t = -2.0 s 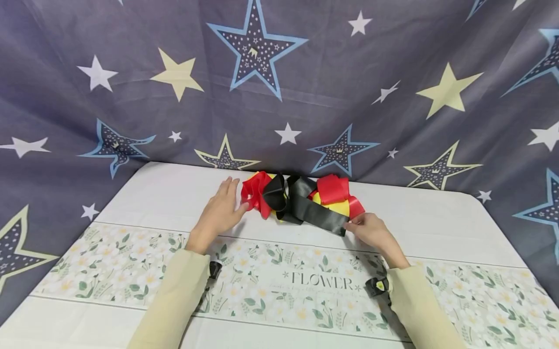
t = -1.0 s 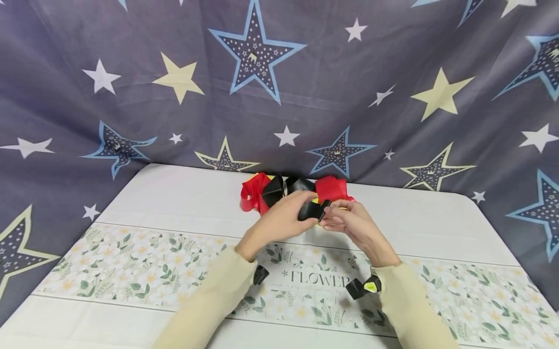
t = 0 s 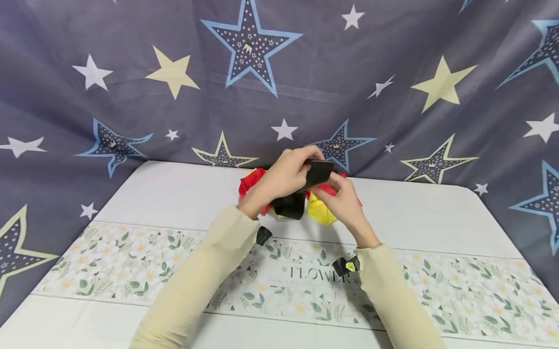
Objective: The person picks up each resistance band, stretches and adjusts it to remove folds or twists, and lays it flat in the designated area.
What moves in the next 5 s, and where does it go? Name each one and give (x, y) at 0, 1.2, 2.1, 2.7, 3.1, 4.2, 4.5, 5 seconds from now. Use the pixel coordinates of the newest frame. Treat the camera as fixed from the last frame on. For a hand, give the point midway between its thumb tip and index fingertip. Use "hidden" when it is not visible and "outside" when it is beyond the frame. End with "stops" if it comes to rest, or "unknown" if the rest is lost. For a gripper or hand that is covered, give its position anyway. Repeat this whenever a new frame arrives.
black resistance band: (307, 184) (317, 182) (297, 200) (286, 219) (283, 227) (283, 210) (264, 228) (247, 257)
left hand: (310, 164) (315, 118) (283, 122) (251, 142) (230, 175) (211, 211) (203, 204) (218, 194)
right hand: (306, 182) (306, 197) (296, 244) (312, 257) (328, 249) (339, 213) (320, 254) (275, 326)

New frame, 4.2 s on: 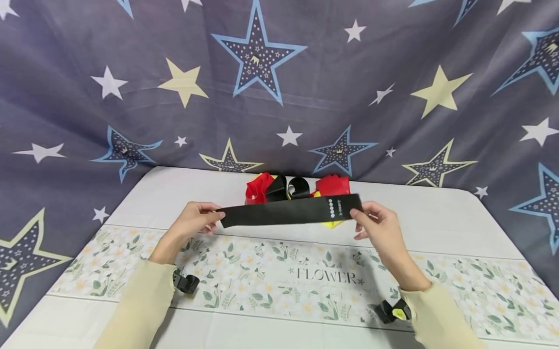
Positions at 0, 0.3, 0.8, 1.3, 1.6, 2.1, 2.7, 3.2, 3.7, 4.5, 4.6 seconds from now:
black resistance band: (290, 211) (272, 229) (256, 257) (227, 269) (221, 269) (222, 273) (225, 277) stops
black resistance band: (285, 190) (285, 190) (285, 190) (285, 190) (285, 190) (285, 190) (285, 190) (285, 190) (300, 198) (314, 198) (315, 197)
left hand: (219, 213) (211, 206) (226, 197) (229, 201) (234, 204) (236, 210) (236, 200) (259, 187) (272, 185) (290, 164) (294, 162)
right hand: (344, 214) (326, 254) (283, 323) outside outside outside (230, 322) (257, 274) (278, 247) (304, 209) (307, 202)

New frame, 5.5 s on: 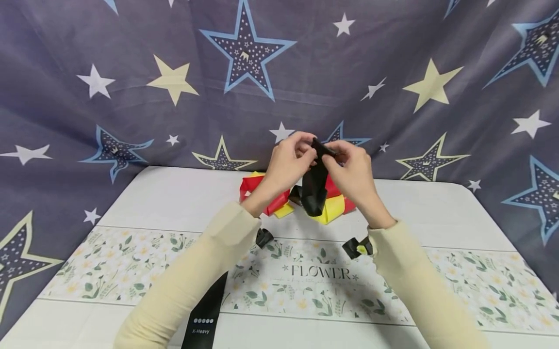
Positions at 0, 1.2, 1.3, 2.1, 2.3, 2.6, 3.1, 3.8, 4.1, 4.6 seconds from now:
black resistance band: (314, 191) (324, 180) (323, 184) (311, 212) (304, 221) (291, 237) (269, 253) (248, 273) stops
left hand: (310, 145) (318, 192) (318, 196) (303, 243) (296, 250) (283, 261) (260, 275) (237, 310) (237, 312) (232, 317)
right hand: (318, 153) (327, 125) (327, 126) (315, 146) (308, 154) (296, 171) (272, 188) (250, 210) (258, 210) (258, 213)

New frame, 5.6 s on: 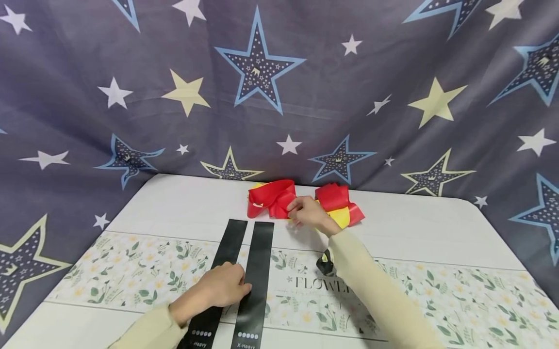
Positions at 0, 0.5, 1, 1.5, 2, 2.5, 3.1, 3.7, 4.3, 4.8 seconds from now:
red resistance band: (272, 198) (272, 198) (272, 198) (276, 196) (284, 195) (294, 201) (299, 202) (313, 199) (308, 190) (319, 183)
left hand: (242, 290) (248, 261) (243, 203) (249, 190) (262, 184) (287, 177) (302, 166) (308, 177) (305, 190) (301, 209)
right hand: (283, 212) (298, 204) (289, 206) (289, 209) (286, 207) (288, 191) (302, 177) (313, 164) (317, 150) (329, 138)

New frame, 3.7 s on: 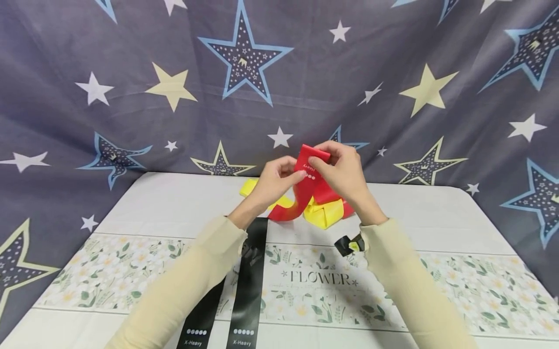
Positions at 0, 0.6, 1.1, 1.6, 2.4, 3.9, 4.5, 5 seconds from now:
red resistance band: (302, 194) (299, 185) (310, 178) (319, 181) (324, 195) (297, 251) (287, 268) (285, 275)
left hand: (299, 171) (297, 185) (294, 204) (282, 216) (263, 216) (252, 195) (274, 200) (284, 210)
right hand: (303, 157) (307, 143) (319, 130) (341, 132) (371, 166) (330, 285) (296, 332) outside

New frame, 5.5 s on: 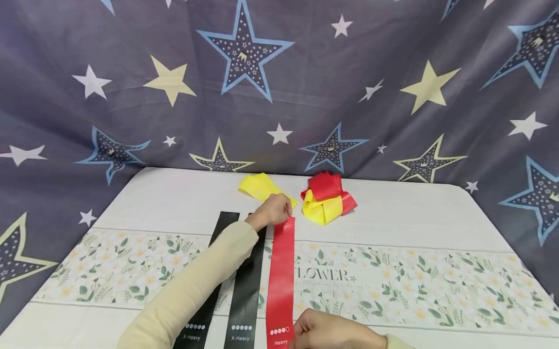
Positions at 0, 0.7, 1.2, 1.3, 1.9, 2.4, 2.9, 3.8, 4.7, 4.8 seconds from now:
yellow resistance band: (264, 187) (264, 187) (264, 187) (264, 187) (256, 181) (277, 193) (259, 194) (283, 202) (287, 194) (287, 193)
left hand: (283, 215) (282, 209) (288, 208) (288, 207) (274, 192) (278, 184) (295, 205) (293, 172) (293, 164) (294, 162)
right hand: outside (293, 330) (297, 294) (296, 289) (293, 276) (289, 239) (294, 209) (294, 179) (300, 151) (301, 150)

